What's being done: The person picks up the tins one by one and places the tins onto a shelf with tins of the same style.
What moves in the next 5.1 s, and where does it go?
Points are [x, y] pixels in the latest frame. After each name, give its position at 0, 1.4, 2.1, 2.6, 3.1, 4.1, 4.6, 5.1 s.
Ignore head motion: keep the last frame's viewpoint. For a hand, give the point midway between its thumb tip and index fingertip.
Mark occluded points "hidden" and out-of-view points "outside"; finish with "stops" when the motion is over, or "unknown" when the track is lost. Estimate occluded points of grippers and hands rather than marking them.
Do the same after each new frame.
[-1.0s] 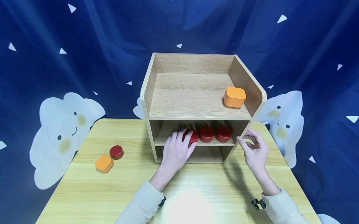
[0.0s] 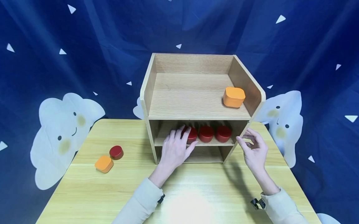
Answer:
left hand: [193, 135] [184, 148] [176, 157] [161, 161] [144, 161] [122, 159] [113, 158] [106, 162]

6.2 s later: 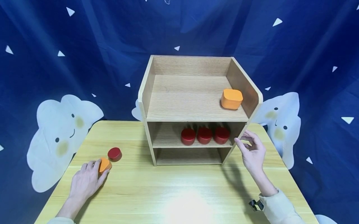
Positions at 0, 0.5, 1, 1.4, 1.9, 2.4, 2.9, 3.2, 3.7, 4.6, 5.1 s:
square orange tin: [104, 166] [103, 166] [107, 167] [114, 168] [123, 168] [132, 169] [142, 167] [148, 169] [156, 170] [171, 169] [178, 166]
left hand: [101, 166] [102, 167] [107, 168] [113, 167] [123, 168] [132, 168] [143, 168] [149, 170] [157, 171] [173, 171] [179, 168]

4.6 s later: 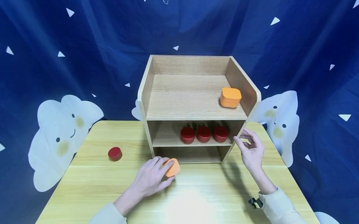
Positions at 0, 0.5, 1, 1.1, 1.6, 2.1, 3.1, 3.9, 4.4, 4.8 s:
square orange tin: [171, 167] [178, 164] [184, 157] [186, 156] [195, 147] [201, 137] [210, 108] [212, 104] stops
left hand: [173, 169] [179, 166] [186, 159] [187, 158] [196, 149] [202, 139] [212, 110] [214, 105] [213, 103] [213, 100]

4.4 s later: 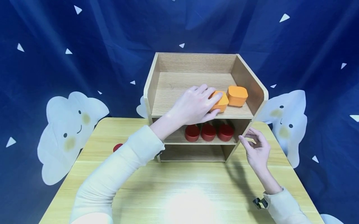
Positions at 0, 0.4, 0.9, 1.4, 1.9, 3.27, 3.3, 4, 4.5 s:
left hand: [219, 102] [218, 99] [217, 97] [219, 99] [212, 107] [189, 136] [188, 137] [169, 148] [146, 147]

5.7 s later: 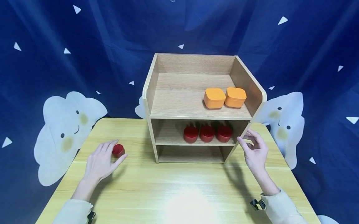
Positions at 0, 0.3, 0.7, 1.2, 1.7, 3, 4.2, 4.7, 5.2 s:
round red tin: [118, 151] [118, 151] [118, 151] [118, 151] [119, 150] [118, 151] [124, 157] [133, 160] [137, 162]
left hand: [120, 150] [119, 149] [119, 148] [118, 148] [118, 148] [119, 150] [127, 158] [134, 160] [139, 163]

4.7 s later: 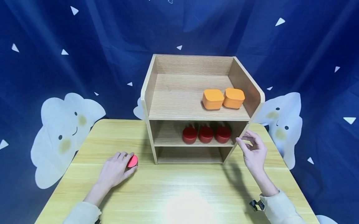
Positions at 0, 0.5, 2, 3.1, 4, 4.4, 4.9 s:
round red tin: [131, 162] [136, 164] [162, 167] [173, 149] [175, 142] [175, 140] [174, 137]
left hand: [133, 162] [138, 165] [165, 166] [176, 149] [178, 142] [178, 140] [177, 138]

